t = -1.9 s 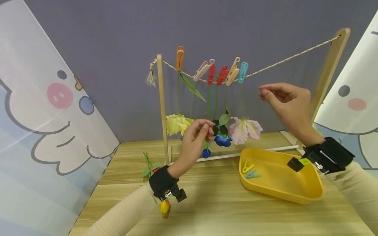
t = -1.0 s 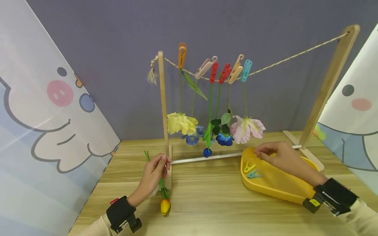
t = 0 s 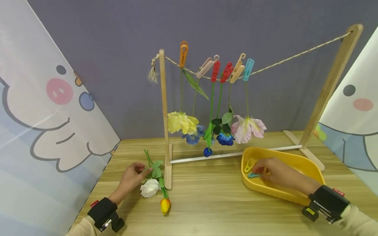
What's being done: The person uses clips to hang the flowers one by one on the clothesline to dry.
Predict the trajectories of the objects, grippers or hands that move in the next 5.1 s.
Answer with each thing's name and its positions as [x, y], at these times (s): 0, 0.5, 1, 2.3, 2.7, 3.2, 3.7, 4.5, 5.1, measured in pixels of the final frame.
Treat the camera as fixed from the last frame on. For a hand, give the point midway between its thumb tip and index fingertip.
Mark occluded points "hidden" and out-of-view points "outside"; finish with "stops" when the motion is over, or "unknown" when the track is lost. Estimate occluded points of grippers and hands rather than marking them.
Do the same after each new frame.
white rose with leafy stem: [152, 176] [151, 177] [145, 179] [141, 180] [139, 181] [145, 179] [168, 174] [227, 145] [251, 125]
teal clothespin: [253, 175] [253, 175] [259, 174] [263, 171] [264, 166] [269, 164] [273, 151] [270, 113] [274, 71]
left hand: [144, 171] [144, 174] [140, 174] [139, 171] [135, 165] [139, 161] [163, 153] [227, 133] [256, 114]
right hand: [260, 178] [257, 177] [262, 172] [263, 175] [267, 171] [269, 164] [273, 150] [277, 107] [282, 60]

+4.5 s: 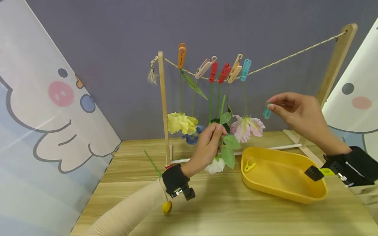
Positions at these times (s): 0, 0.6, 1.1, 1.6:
white rose with leafy stem: [224, 143] [248, 124] [258, 114] [258, 111]
teal clothespin: [268, 111] [269, 70] [265, 57] [259, 62]
left hand: [226, 132] [254, 113] [265, 99] [264, 96]
right hand: [274, 106] [278, 60] [272, 44] [266, 47]

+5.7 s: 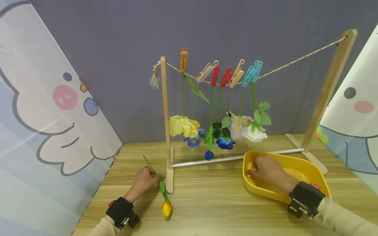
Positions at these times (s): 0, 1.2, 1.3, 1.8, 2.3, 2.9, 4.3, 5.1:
orange-yellow tulip: [162, 187] [149, 190] [147, 191] [144, 193] [146, 191] [155, 182] [244, 139] [267, 124]
yellow clothespin: [251, 171] [256, 167] [256, 167] [256, 167] [256, 167] [258, 158] [286, 109] [285, 66]
left hand: [155, 182] [144, 181] [144, 181] [147, 176] [150, 171] [150, 158] [249, 134] [274, 116]
right hand: [254, 174] [263, 171] [263, 172] [257, 174] [255, 174] [257, 160] [286, 99] [289, 50]

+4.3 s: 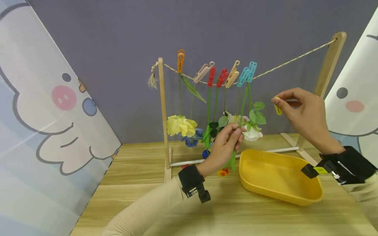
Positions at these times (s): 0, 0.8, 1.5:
orange-yellow tulip: [237, 136] [259, 123] [264, 120]
yellow clothespin: [278, 108] [275, 68] [268, 67]
left hand: [244, 133] [268, 115] [273, 108]
right hand: [279, 99] [281, 52] [274, 54]

